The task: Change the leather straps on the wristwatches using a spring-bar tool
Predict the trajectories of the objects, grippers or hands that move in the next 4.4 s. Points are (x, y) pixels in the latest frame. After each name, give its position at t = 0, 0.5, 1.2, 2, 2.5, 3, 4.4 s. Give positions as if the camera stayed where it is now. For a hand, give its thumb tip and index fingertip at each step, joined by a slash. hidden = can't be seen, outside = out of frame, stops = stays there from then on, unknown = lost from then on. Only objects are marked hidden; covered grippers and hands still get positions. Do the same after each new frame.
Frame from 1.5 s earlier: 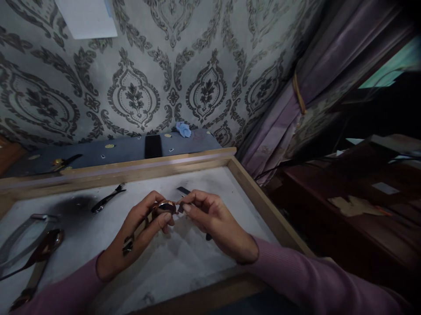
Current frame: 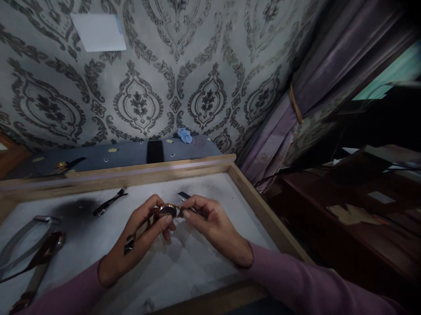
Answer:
long brown leather strap with beige lining: (193, 211) (191, 211) (190, 215) (190, 217) (190, 219) (189, 220) (194, 234)
left hand: (173, 215)/(169, 218) (172, 215)/(174, 216) (176, 216)/(176, 229) (178, 220)/(177, 222) (167, 200)/(174, 220) (164, 196)/(174, 224) (173, 219)/(171, 226)
right hand: (182, 211)/(180, 214) (180, 213)/(183, 211) (176, 216)/(184, 218) (171, 222)/(181, 221) (171, 222)/(179, 222) (171, 223)/(179, 224) (189, 203)/(186, 183)

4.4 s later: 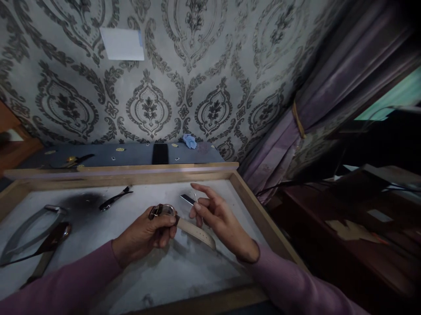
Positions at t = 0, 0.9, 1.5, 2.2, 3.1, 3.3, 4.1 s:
long brown leather strap with beige lining: (197, 233) (200, 236) (197, 238) (198, 239) stops
right hand: (195, 203)/(191, 185) (188, 216)/(183, 222) (182, 222)/(183, 227) (181, 219)/(183, 226) (186, 222)/(186, 229) (183, 222)/(184, 228) (182, 222)/(185, 227)

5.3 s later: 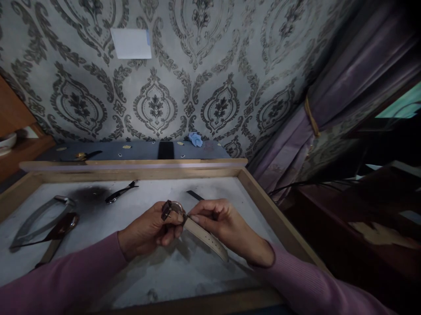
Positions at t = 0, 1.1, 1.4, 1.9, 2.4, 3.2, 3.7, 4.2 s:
round wristwatch with brown buckle strap: (176, 210) (178, 210) (178, 210) (178, 210) (178, 212) (171, 197) (162, 190) (155, 180)
long brown leather strap with beige lining: (207, 238) (211, 242) (211, 240) (212, 240) (212, 240) (197, 220) (182, 223) (180, 221)
left hand: (185, 219)/(180, 224) (184, 219)/(183, 219) (185, 214)/(183, 218) (187, 213)/(183, 217) (186, 212)/(182, 216) (178, 193)/(177, 201) (164, 186)/(166, 189) (157, 178)/(159, 181)
right hand: (187, 218)/(189, 224) (188, 220)/(189, 226) (189, 218)/(191, 227) (189, 221)/(191, 226) (188, 222)/(191, 228) (182, 236)/(186, 241) (190, 231)/(189, 235) (203, 203)/(199, 203)

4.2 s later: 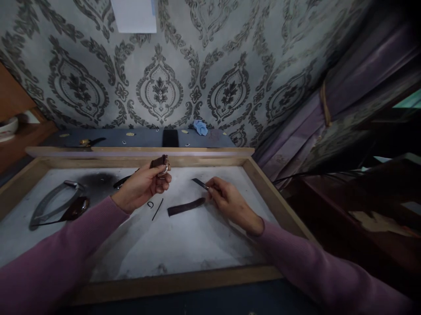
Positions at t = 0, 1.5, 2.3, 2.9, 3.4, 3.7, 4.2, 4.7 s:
round wristwatch with brown buckle strap: (162, 167) (149, 176) (153, 191) (154, 196) (157, 200) (155, 193) (159, 193) (158, 193)
long brown leather strap with beige lining: (186, 207) (171, 217) (176, 197) (177, 201) (178, 206) (179, 198) (183, 195) (181, 198)
left hand: (164, 166)/(167, 169) (148, 166)/(157, 179) (157, 177)/(161, 191) (160, 183)/(162, 194) (164, 186)/(166, 200) (160, 180)/(163, 197) (168, 197)/(164, 203) (167, 195)/(171, 205)
right hand: (209, 190)/(205, 191) (172, 221)/(176, 222) (181, 199)/(183, 212) (180, 197)/(182, 204) (171, 202)/(172, 205) (176, 196)/(170, 195) (179, 191)/(174, 187) (177, 193)/(173, 188)

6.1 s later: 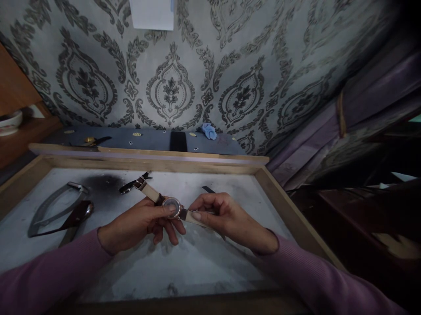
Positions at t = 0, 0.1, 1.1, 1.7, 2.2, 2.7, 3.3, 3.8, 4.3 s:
long brown leather strap with beige lining: (196, 220) (196, 220) (198, 222) (198, 223) (196, 222) (194, 219) (196, 215) (196, 215) (201, 209)
left hand: (181, 206)/(182, 225) (181, 207)/(181, 223) (181, 219)/(175, 226) (183, 215)/(174, 226) (181, 216)/(175, 224) (183, 217)/(175, 226) (180, 202)/(176, 222) (182, 203)/(170, 221) (183, 208)/(176, 220)

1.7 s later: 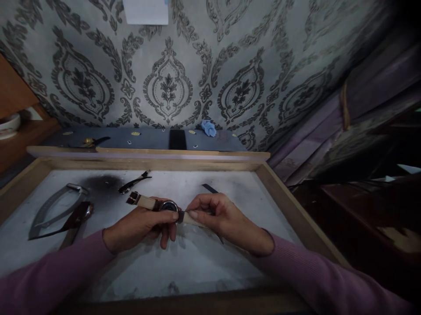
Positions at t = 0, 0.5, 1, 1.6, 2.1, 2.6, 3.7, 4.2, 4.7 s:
long brown leather strap with beige lining: (197, 221) (195, 221) (193, 217) (195, 213) (196, 213) (200, 208) (203, 208) stops
left hand: (182, 214)/(173, 225) (180, 215)/(174, 223) (182, 216)/(175, 225) (180, 200)/(176, 221) (181, 202)/(170, 220) (182, 207)/(176, 219) (185, 213)/(184, 220) (183, 212)/(185, 217) (186, 211)/(188, 216)

